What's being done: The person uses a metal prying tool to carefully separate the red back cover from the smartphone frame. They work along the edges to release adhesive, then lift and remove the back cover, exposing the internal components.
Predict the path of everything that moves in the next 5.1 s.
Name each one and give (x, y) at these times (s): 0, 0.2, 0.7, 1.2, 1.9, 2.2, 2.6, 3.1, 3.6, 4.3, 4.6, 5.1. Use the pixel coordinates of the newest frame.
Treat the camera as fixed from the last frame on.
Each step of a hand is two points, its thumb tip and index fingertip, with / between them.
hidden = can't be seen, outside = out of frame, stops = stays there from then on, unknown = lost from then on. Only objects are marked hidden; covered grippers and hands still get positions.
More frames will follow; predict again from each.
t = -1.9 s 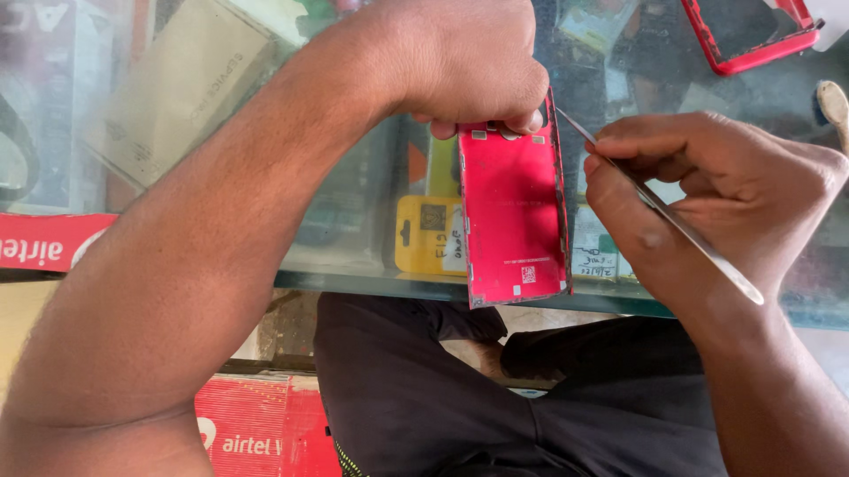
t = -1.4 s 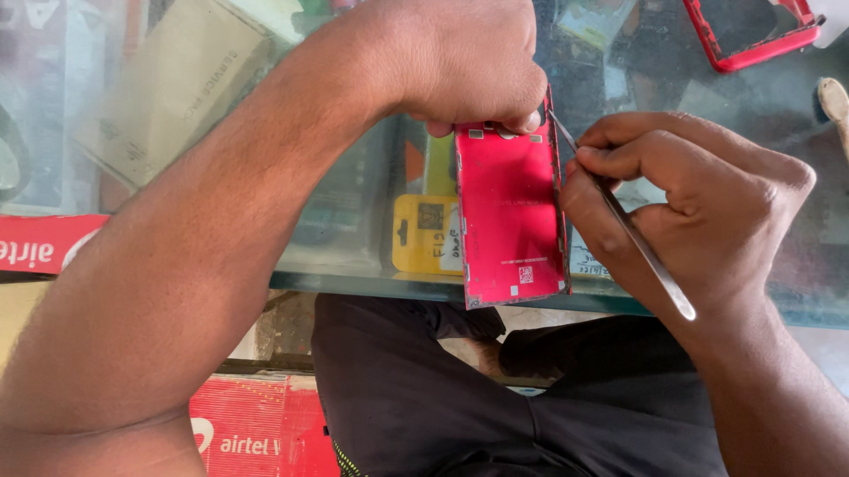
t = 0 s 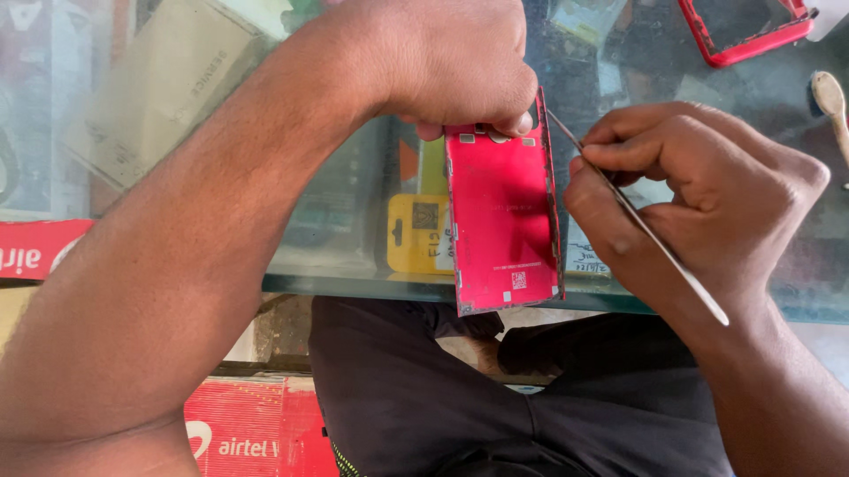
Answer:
red phone back cover: (503, 199) (503, 199) (503, 200) (503, 200) (503, 201) (504, 201) (503, 200) (501, 202) (502, 203) (504, 211) (578, 210) (577, 212)
metal tweezers: (637, 219) (630, 217) (632, 213) (625, 207) (633, 216) (631, 218) (631, 208) (625, 211) (621, 210) (696, 168) (718, 167) (743, 170)
left hand: (527, 121)/(472, 123) (523, 111)/(477, 122) (519, 113)/(469, 127) (523, 115)/(474, 127) (522, 117)/(468, 125) (523, 120)/(471, 127) (531, 114)/(477, 124) (530, 115)/(477, 122) (527, 115)/(474, 124) (542, 120)/(506, 134) (566, 101)/(526, 135) (564, 101)/(539, 124)
right hand: (577, 154)/(602, 157) (577, 162)/(603, 158) (580, 156)/(605, 161) (578, 153)/(600, 156) (581, 164)/(603, 159) (581, 162)/(606, 163) (578, 152)/(595, 156) (582, 158)/(605, 155) (577, 158)/(603, 157) (613, 98)/(613, 108) (615, 110)/(676, 141) (641, 146)/(694, 147)

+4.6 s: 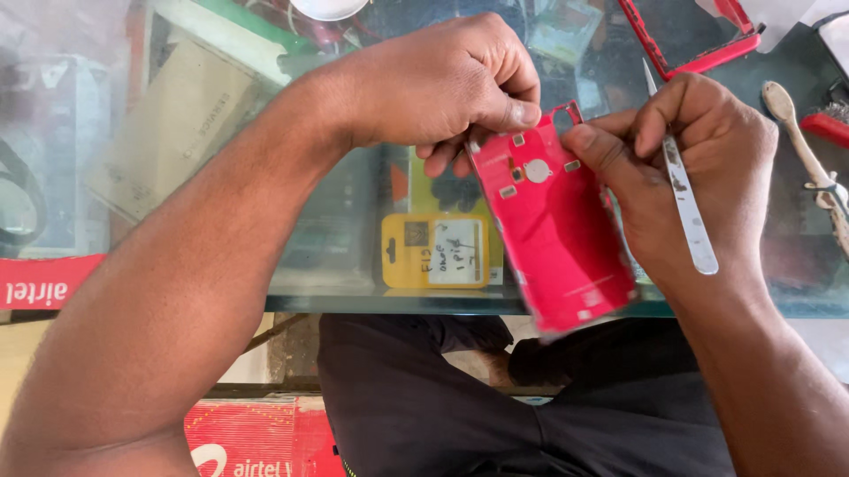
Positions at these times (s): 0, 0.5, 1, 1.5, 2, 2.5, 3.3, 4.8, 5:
red phone back cover: (552, 220) (552, 222) (571, 231) (553, 220) (554, 189) (570, 157) (602, 149) stops
red phone frame: (686, 20) (686, 20) (686, 20) (686, 20) (686, 20) outside (602, 109) (598, 141) (593, 141)
metal tweezers: (678, 172) (701, 174) (693, 171) (703, 165) (770, 170) outside outside outside outside
left hand: (532, 119)/(498, 152) (530, 120)/(510, 142) (537, 127)/(511, 154) (533, 118)/(522, 135) (506, 93)/(496, 103) (523, 63)/(497, 52) outside (515, 74)/(543, 34) (517, 82)/(540, 37)
right hand: (579, 125)/(637, 151) (607, 156)/(653, 155) (600, 115)/(657, 155) (618, 155)/(663, 157) (668, 95)/(736, 142) (603, 37)/outside (654, 6)/outside (639, 52)/(691, 6) (639, 48)/(693, 5)

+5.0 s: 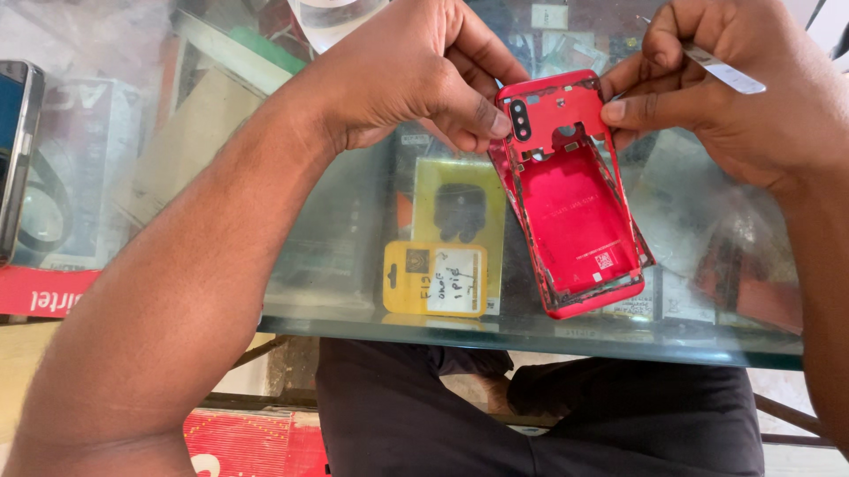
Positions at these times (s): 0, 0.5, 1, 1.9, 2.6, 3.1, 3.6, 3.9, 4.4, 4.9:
red phone frame: (569, 195) (557, 195) (540, 181) (547, 182) (551, 186) (555, 188) (572, 175) (648, 148) (570, 154) (563, 148)
metal tweezers: (700, 57) (713, 59) (727, 51) (732, 50) (732, 48) (732, 49) (739, 39) (720, 66) (729, 54) (727, 56)
left hand: (501, 136)/(526, 95) (488, 117)/(514, 98) (479, 91)/(494, 81) (480, 97)/(512, 81) (482, 92)/(520, 75) (483, 101)/(518, 69) (494, 97)/(517, 44) (527, 57)/(557, 15) (540, 37)/(544, 39) (502, 4)/(537, 5)
right hand: (622, 106)/(669, 73) (619, 109)/(676, 84) (627, 94)/(687, 71) (628, 89)/(689, 67) (632, 87)/(689, 67) (630, 87)/(691, 66) (639, 70)/(694, 53) (612, 95)/(663, 86) (632, 73)/(696, 71) (619, 97)/(698, 73)

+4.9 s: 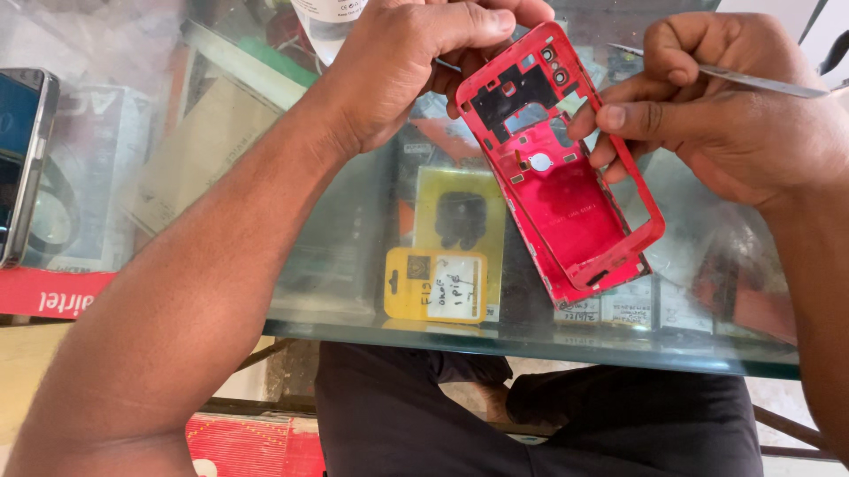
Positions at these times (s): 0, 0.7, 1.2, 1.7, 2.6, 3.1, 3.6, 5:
red phone frame: (560, 159) (557, 149) (556, 139) (553, 100) (608, 135) (653, 154) (651, 139) (548, 220)
metal tweezers: (719, 73) (721, 72) (722, 67) (751, 51) (788, 52) (729, 97) (709, 88) (724, 54)
left hand: (501, 21)/(535, 22) (494, 41)/(517, 24) (507, 54)/(518, 24) (508, 32)/(491, 31) (524, 43)/(524, 43) (350, 166)/(346, 95) outside/(330, 460) (554, 117)/(560, 94)
right hand: (615, 110)/(691, 89) (622, 114)/(699, 92) (616, 106)/(690, 86) (633, 72)/(711, 60) (662, 29)/(615, 38) (605, 124)/(697, 105) (606, 113)/(697, 105) (665, 30)/(640, 29)

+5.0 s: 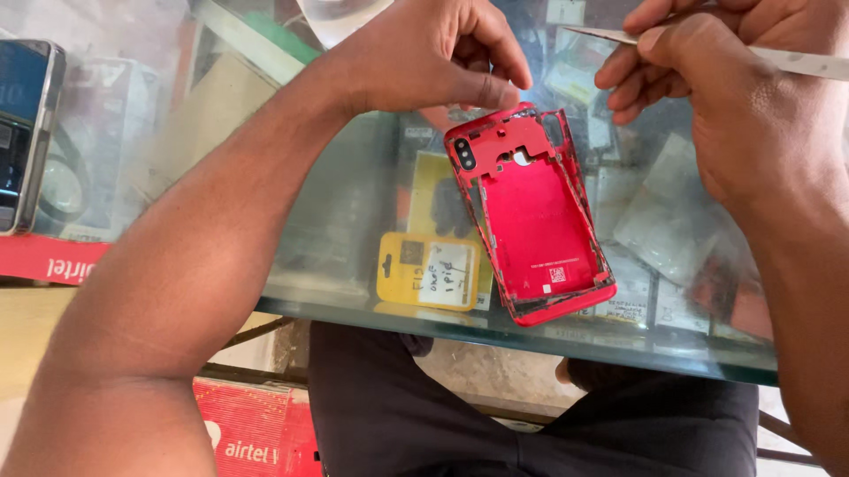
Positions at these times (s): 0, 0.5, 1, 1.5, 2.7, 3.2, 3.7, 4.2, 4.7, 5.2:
red phone back cover: (535, 219) (556, 198) (604, 165) (604, 119) stops
red phone frame: (528, 215) (494, 220) (483, 211) (475, 201) (498, 209) (498, 213) (500, 214) (496, 215) (497, 216) (488, 220)
metal tweezers: (716, 50) (627, 92) (600, 104) (626, 51) (626, 117) (632, 118) (638, 124) (639, 120) (641, 122) (638, 42)
left hand: (538, 110)/(547, 86) (477, 165)/(518, 115) (460, 141)/(525, 109) (484, 131)/(486, 94) (496, 128)/(494, 110) (487, 128)/(483, 110) (484, 128)/(481, 110) (485, 131)/(481, 114) stops
right hand: (657, 22)/(632, 20) (593, 119)/(576, 90) (551, 131)/(566, 91) outside/(558, 8) (566, 109)/(563, 103) (587, 119)/(582, 116) (586, 127)/(584, 126) (590, 111)/(585, 115) (582, 116)/(580, 120) (627, 43)/(604, 53)

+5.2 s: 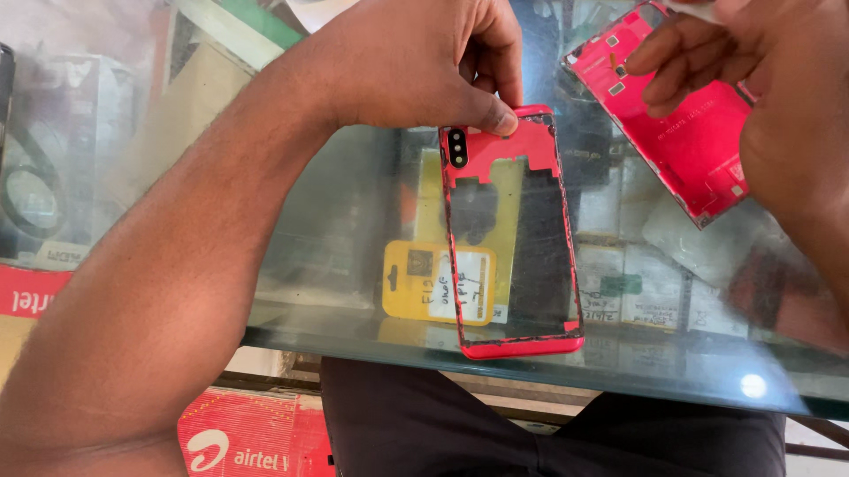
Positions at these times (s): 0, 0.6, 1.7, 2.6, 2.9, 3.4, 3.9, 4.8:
red phone back cover: (670, 117) (737, 87) (570, 210) (569, 193) (572, 181) (620, 45) (629, 47) (610, 94)
red phone frame: (511, 232) (520, 223) (561, 217) (565, 205) (576, 199) (608, 50) (628, 39) (601, 90)
metal tweezers: (703, 11) (785, 163) (733, 126) (623, 189) (675, 179) (822, 126) outside outside
left hand: (505, 133)/(500, 109) (497, 118)/(493, 99) (489, 123)/(485, 91) (525, 110)/(493, 99) (524, 119)/(504, 78) outside outside outside
right hand: (688, 12)/(656, 25) (656, 112)/(707, 67) (598, 139)/(648, 124) (526, 254)/(620, 129) (559, 197)/(644, 115) (660, 72)/(759, 52) (696, 26)/(792, 34) (714, 10)/(804, 35)

